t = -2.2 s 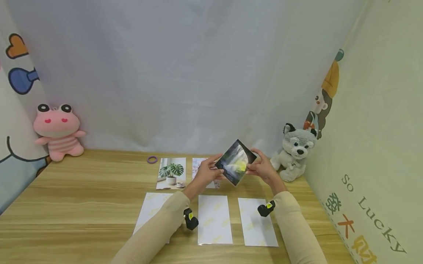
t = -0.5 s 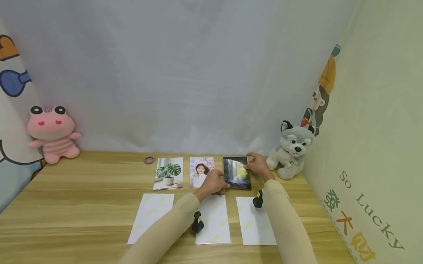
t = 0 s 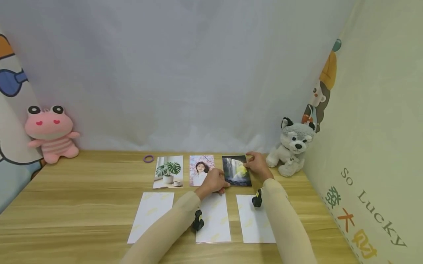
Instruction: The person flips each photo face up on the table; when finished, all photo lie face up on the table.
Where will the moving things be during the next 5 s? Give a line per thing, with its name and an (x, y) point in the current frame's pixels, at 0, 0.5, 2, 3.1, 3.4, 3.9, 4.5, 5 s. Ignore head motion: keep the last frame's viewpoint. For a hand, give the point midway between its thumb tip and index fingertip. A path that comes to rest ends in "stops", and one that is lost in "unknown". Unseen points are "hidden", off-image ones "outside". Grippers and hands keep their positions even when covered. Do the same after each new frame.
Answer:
left hand: (224, 176) (224, 175) (233, 201) (243, 222) unknown
right hand: (239, 157) (241, 158) (247, 173) (252, 191) (252, 193) (254, 188) (255, 192) (256, 186)

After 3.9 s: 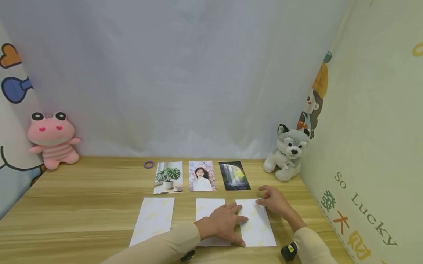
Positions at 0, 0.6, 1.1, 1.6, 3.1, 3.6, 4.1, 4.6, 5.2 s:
red parrot photo: (256, 223) (256, 221) (256, 217) (255, 204) (249, 189) (246, 189) (243, 189) (239, 187) (238, 184)
left hand: (242, 226) (242, 226) (243, 217) (254, 211) (244, 187) (239, 183) (233, 179) (228, 176) (227, 173)
right hand: (252, 192) (253, 196) (255, 190) (256, 182) (253, 169) (251, 170) (253, 176) (253, 180) (247, 180)

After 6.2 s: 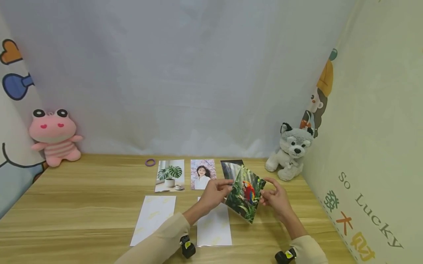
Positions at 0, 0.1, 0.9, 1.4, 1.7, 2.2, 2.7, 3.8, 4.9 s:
red parrot photo: (246, 194) (247, 196) (252, 200) (253, 211) (250, 212) (250, 214) (247, 218) stops
aurora photo: (214, 221) (214, 221) (214, 221) (214, 221) (214, 221) (214, 221) (214, 221) (213, 221) (217, 199)
left hand: (229, 181) (230, 183) (234, 193) (236, 204) (235, 206) (235, 208) (226, 206) (206, 230) (221, 203)
right hand: (256, 181) (257, 181) (256, 180) (254, 190) (251, 191) (250, 193) (244, 188) (217, 187) (221, 176)

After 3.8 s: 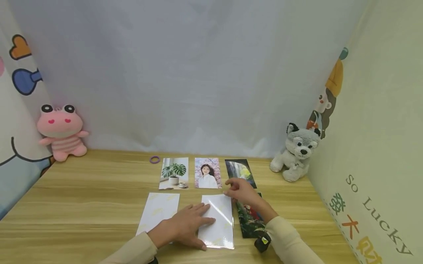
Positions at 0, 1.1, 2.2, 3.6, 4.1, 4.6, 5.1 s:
aurora photo: (217, 221) (221, 199) (218, 194) (212, 186) (214, 191) (214, 194) (213, 203)
left hand: (209, 229) (225, 203) (214, 185) (201, 174) (199, 180) (200, 191) (201, 208)
right hand: (221, 186) (225, 175) (225, 170) (225, 177) (228, 176) (226, 175) (224, 180)

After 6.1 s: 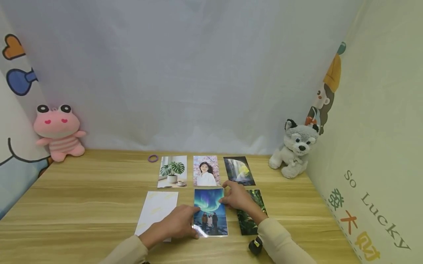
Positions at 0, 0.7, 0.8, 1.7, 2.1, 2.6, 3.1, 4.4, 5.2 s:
palm tree photo: (157, 213) (157, 213) (157, 213) (157, 213) (157, 213) (157, 215) (157, 214) (177, 190) (175, 190)
left hand: (198, 220) (198, 221) (198, 220) (158, 213) (157, 218) (156, 218) (157, 217) (175, 190) (174, 182)
right hand: (217, 191) (217, 191) (217, 191) (181, 186) (173, 191) (171, 185) (172, 189) (188, 169) (187, 165)

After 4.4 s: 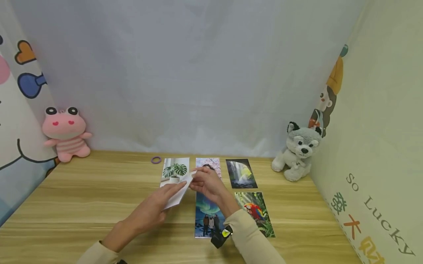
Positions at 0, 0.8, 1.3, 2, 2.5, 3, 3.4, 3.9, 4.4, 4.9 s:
palm tree photo: (178, 191) (176, 190) (172, 187) (172, 183) (173, 183) (176, 189) (177, 195) (174, 200) (170, 210) (168, 214)
left hand: (177, 191) (176, 183) (168, 177) (164, 173) (165, 173) (163, 168) (164, 180) (161, 189) (157, 199) (154, 204)
right hand: (190, 171) (189, 167) (191, 177) (191, 177) (192, 177) (194, 177) (194, 176) (192, 176) (185, 184) (183, 191)

